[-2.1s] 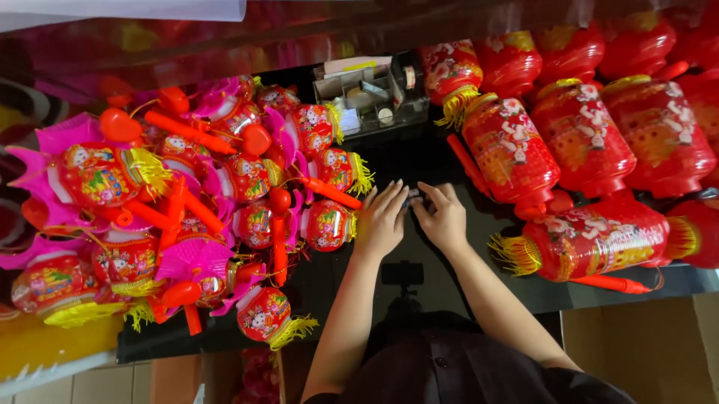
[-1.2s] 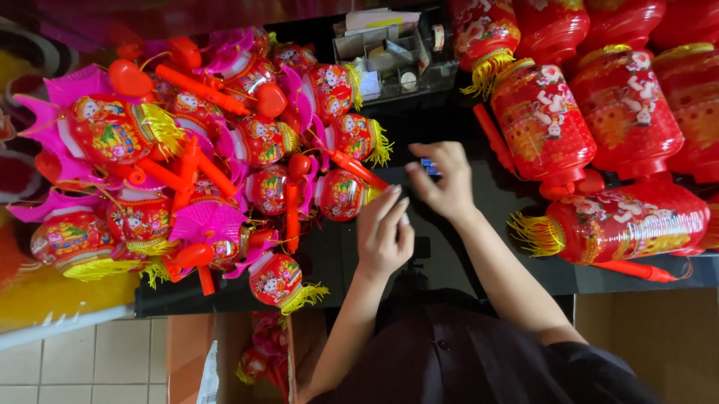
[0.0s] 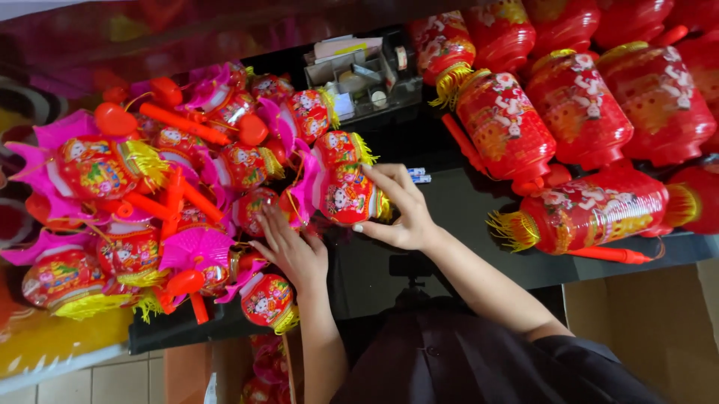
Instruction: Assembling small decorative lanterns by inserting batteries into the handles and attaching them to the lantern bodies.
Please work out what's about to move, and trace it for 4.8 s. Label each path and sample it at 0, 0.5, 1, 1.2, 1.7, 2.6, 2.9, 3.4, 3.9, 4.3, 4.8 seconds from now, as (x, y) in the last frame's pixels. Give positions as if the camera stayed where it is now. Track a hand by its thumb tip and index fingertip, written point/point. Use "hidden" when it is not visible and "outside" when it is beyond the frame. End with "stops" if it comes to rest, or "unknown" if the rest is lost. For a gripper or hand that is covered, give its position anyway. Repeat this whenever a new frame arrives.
small red lantern with pink roof: (344, 195) (408, 192) (430, 177) (427, 177) (422, 179) (390, 195) (381, 185) (381, 185) (381, 185) (383, 197) (369, 199)
red tubular lantern handle: hidden hidden hidden (408, 229) (364, 206) (381, 234) (401, 214) (414, 204) (429, 177) stops
red handle cap with cord: hidden hidden hidden hidden (351, 178) (365, 199) (372, 189) (387, 190) (407, 160) (418, 155) (429, 152)
left hand: (303, 231)/(272, 206) (371, 241)/(294, 200) (408, 234)/(360, 183) (407, 210)/(410, 201) (349, 197)/(370, 181) (371, 227)/(385, 201) (388, 205)/(389, 186) (399, 199)/(394, 173) (384, 215)/(373, 192) (407, 213)/(354, 183) (382, 224)/(350, 183)
right hand: (355, 226)/(367, 168) (414, 244)/(450, 162) (459, 204)/(451, 158) (458, 194)/(441, 157) (452, 188)/(426, 174) (402, 217)/(402, 178) (424, 222)/(412, 200) (407, 214)/(408, 199) (421, 188)/(423, 169) (432, 180)/(424, 164) (439, 175)/(425, 166)

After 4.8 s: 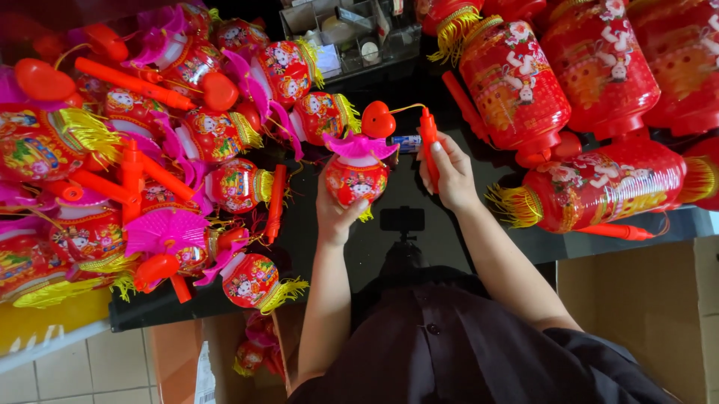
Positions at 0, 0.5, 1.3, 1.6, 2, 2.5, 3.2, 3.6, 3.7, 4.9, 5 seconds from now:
small red lantern with pink roof: (357, 175) (352, 175) (384, 173) (388, 168) (397, 159) (384, 171) (379, 173) (378, 168) (385, 162) (384, 152) (385, 154)
red tubular lantern handle: (430, 151) (434, 154) (423, 165) (426, 163) (432, 163) (424, 168) (421, 168) (420, 165) (425, 162) stops
red handle cap with cord: (427, 118) (430, 120) hidden hidden hidden (422, 140) (415, 138) (416, 134) (421, 130) stops
left hand: (373, 200)/(336, 153) (356, 198)/(331, 155) (385, 200)/(340, 152) (369, 180)/(365, 176) (315, 176)/(332, 167) (354, 160)/(355, 147) (314, 165)/(328, 154) (317, 157)/(324, 148) (324, 158)/(329, 148) (393, 182)/(360, 146) (393, 183)/(363, 146)
right hand: (436, 143)/(421, 132) (436, 142)/(421, 141) (395, 199)/(399, 154) (401, 191)/(404, 151) (412, 178)/(411, 148) (402, 187)/(404, 154) (399, 190)/(398, 152) (403, 182)/(400, 143) (411, 173)/(405, 136) (405, 180)/(409, 130) (404, 185)/(408, 128)

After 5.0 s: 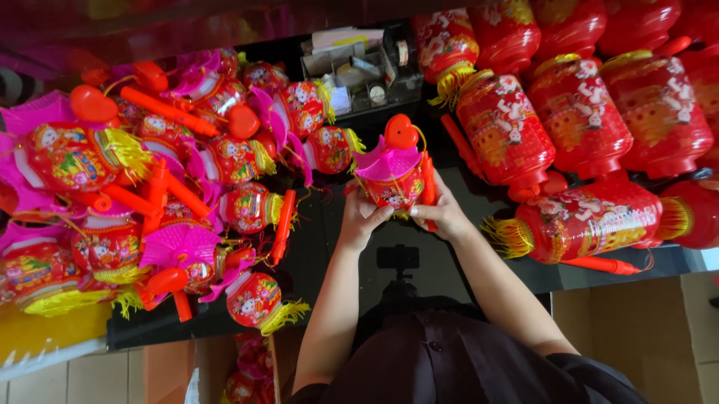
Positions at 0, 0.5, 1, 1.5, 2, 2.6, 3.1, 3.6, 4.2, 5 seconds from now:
small red lantern with pink roof: (392, 178) (398, 177) (400, 168) (401, 170) (405, 173) (411, 165) (389, 178) (370, 178) (375, 182) (375, 183)
left hand: (397, 207)/(371, 173) (401, 205)/(381, 170) (400, 199)/(376, 191) (377, 200)/(373, 198) (354, 181)/(346, 157) (367, 189)/(368, 182) (406, 201)/(377, 159) (357, 190)/(363, 170) (358, 194)/(367, 172) (360, 195)/(368, 173)
right hand: (408, 209)/(412, 159) (409, 205)/(411, 175) (402, 198)/(413, 166) (403, 197)/(416, 164) (414, 200)/(417, 166) (424, 187)/(427, 155) (414, 198)/(413, 162) (422, 180)/(420, 161) (426, 178)/(422, 170) (431, 174)/(418, 172)

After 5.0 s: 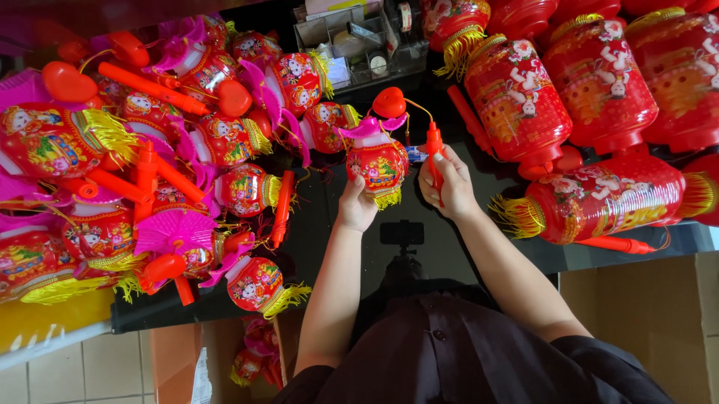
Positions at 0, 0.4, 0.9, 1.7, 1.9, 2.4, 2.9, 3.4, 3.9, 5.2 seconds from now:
small red lantern with pink roof: (376, 163) (370, 162) (351, 186) (373, 180) (367, 183) (322, 190) stops
red tubular lantern handle: (436, 162) (434, 159) (418, 160) (425, 161) (424, 176) (414, 168) (413, 158) stops
red handle cap with cord: (433, 131) (431, 132) (408, 127) (412, 140) (401, 150) (385, 149) (380, 156) (375, 150) stops
left hand: (360, 176)/(368, 152) (364, 177)/(363, 147) (373, 200)/(329, 178) (456, 184)/(410, 155) (420, 154)/(414, 129) (390, 156)/(390, 131) (393, 163)/(390, 141) (388, 152)/(386, 142) stops
right hand: (436, 153)/(421, 150) (436, 154)/(420, 155) (415, 167)/(409, 139) (433, 170)/(420, 152) (425, 176)/(415, 162) (420, 171)/(412, 162) (441, 149)/(428, 145) (436, 154)/(432, 163) (438, 152)/(430, 145) (442, 150)/(440, 136)

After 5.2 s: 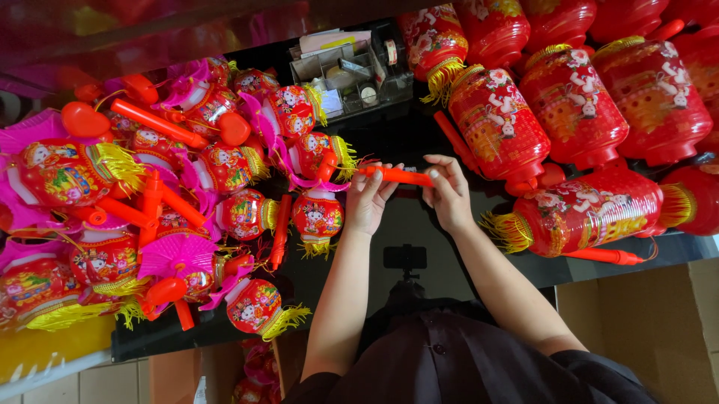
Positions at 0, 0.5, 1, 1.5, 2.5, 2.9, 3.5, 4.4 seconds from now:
red tubular lantern handle: (407, 176) (412, 177) (411, 176) (411, 175) (384, 177) (384, 185) (395, 186) (392, 188)
blue and white battery: hidden hidden hidden hidden (408, 178) (409, 179) (426, 167) hidden
left hand: (380, 171)/(380, 164) (381, 172)/(381, 166) (379, 171)/(380, 165) (381, 172)/(380, 165) (384, 176)/(374, 175) (374, 170)/(381, 182) (387, 173)/(387, 185) (385, 172)/(386, 186)
right hand: (432, 172)/(429, 158) (432, 174)/(433, 158) (425, 177)/(425, 165) (426, 178)/(427, 165) (417, 186)/(419, 172) (416, 185)/(418, 180) (435, 170)/(430, 158) (403, 172)/(396, 143)

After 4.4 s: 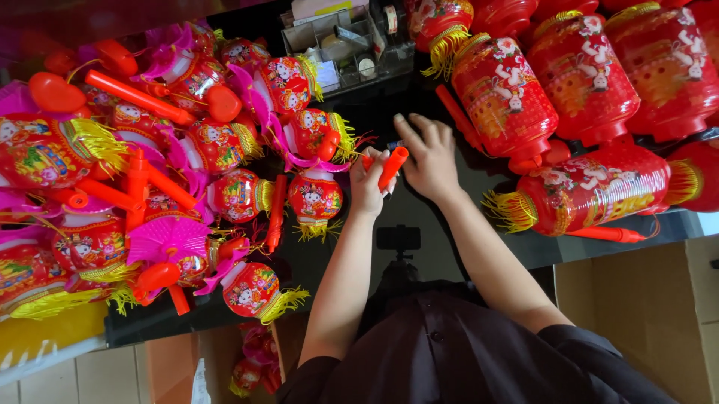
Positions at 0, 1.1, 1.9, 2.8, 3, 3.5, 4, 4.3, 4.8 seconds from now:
red tubular lantern handle: (392, 167) (406, 163) (411, 162) (407, 156) (413, 155) (422, 155) (406, 162) (404, 160) (398, 162)
red handle cap with cord: (367, 162) (377, 161) (380, 160) (383, 157) (387, 152) (387, 145) (381, 143) (384, 143) (379, 147)
blue and white battery: (393, 146) (442, 140) (437, 139) (420, 129) (427, 128) (425, 125) hidden hidden hidden
left hand: (385, 150)/(386, 165) (399, 152)/(396, 167) (404, 153)/(399, 164) (391, 157)/(397, 154) (396, 154)/(402, 145) (392, 149)/(389, 132) (388, 148)/(384, 135) (391, 149)/(387, 129) (389, 150)/(384, 136)
right hand: (403, 151)/(397, 119) (450, 137)/(450, 123) (449, 138)/(456, 127) (403, 167)/(404, 143) (406, 163)/(409, 141) (421, 152)/(421, 136) (403, 169)/(406, 152) (404, 167)/(403, 152) (404, 170)/(400, 158)

